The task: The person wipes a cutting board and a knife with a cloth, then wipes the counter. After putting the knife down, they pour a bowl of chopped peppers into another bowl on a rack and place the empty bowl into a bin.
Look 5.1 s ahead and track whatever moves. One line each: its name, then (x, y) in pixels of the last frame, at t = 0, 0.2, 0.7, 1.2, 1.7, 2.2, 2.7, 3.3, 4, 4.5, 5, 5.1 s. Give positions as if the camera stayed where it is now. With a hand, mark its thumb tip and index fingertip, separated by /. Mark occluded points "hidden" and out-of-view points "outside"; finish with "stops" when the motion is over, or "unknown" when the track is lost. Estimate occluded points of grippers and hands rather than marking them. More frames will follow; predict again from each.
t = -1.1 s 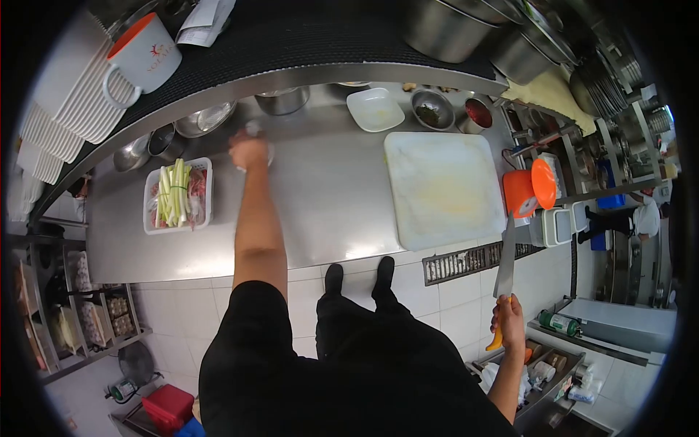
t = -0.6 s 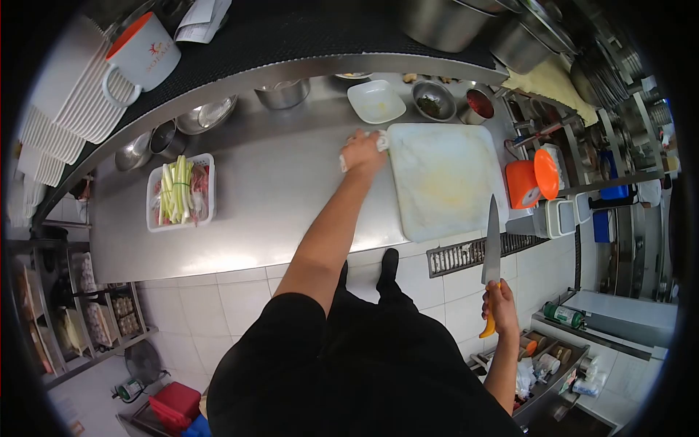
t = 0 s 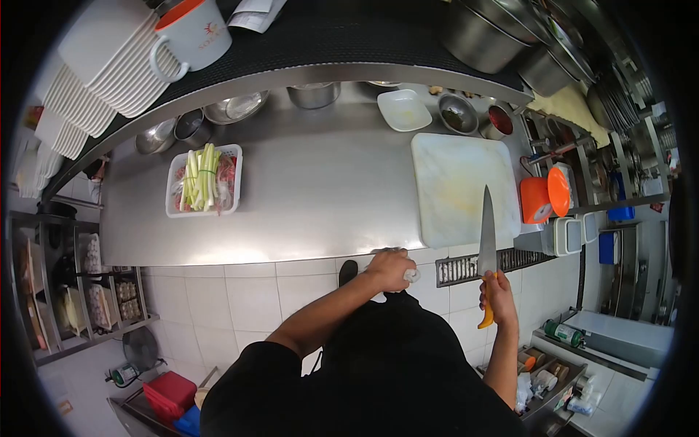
knife with orange handle: (487, 255) (475, 250) (469, 252) (458, 189) (476, 183) (476, 183) (476, 183) (476, 183) (476, 183) hidden hidden hidden
white cloth: (406, 273) (373, 215) (397, 228) (381, 199) (378, 192) (370, 200) (370, 200) (370, 200) (370, 200) hidden hidden hidden
steel bowl full of chopped red peppers: (497, 121) (497, 121) (497, 121) (497, 121) (497, 121) (497, 121) (498, 123) (527, 137) (623, 181) (621, 140) (608, 121) (606, 121)
left hand: (404, 280)/(414, 268) (376, 226)/(378, 207) (398, 240)/(401, 220) (385, 213)/(382, 191) (386, 209)/(381, 190) (475, 190)/(477, 166) (504, 143)/(497, 129) (532, 151)/(527, 145) (624, 197)/(625, 193) (621, 148)/(623, 142) (608, 125)/(608, 119) (605, 123)/(606, 118)
right hand: (489, 272)/(487, 280) (476, 267)/(475, 275) (470, 267)/(470, 275) (479, 229)/(487, 216) (516, 227)/(519, 219) (488, 358)/(486, 359) (507, 329)/(503, 330) (550, 288)/(548, 291) (588, 239)/(585, 240) (623, 176)/(621, 170) (625, 139)/(624, 141) (623, 138)/(622, 139)

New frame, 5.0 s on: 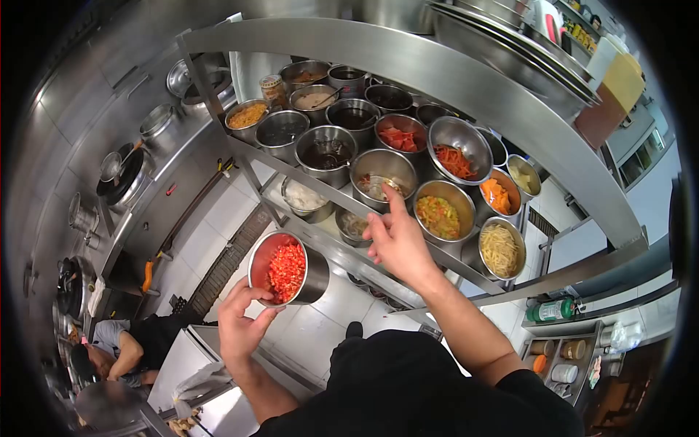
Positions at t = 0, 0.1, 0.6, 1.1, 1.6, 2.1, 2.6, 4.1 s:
steel bowl full of chopped red peppers: (286, 270) (285, 265) (296, 246) (366, 207) (391, 174) (391, 182) (391, 182) hidden
nearly empty steel bowl with pepper scraps: (383, 178) (383, 178) (400, 165) (495, 193) (491, 217) (461, 226) (402, 291) (463, 304)
grey swing lid of bin: (464, 303) (464, 303) (464, 303) (464, 303) (464, 303) (464, 303) (464, 303) (475, 285)
left hand: (281, 309)/(269, 296) (278, 303)/(266, 291) (283, 283)/(274, 265) (338, 247)/(335, 224) (379, 208)/(375, 190) (369, 221)/(365, 197) (328, 228)/(322, 205) (494, 124)/(501, 84)
right hand: (370, 218)/(383, 196) (369, 213)/(372, 202) (389, 206)/(389, 197) (481, 235)/(488, 228) (470, 256)/(480, 249) (450, 271)/(460, 257) (419, 328)/(425, 315) (475, 310)/(470, 313)

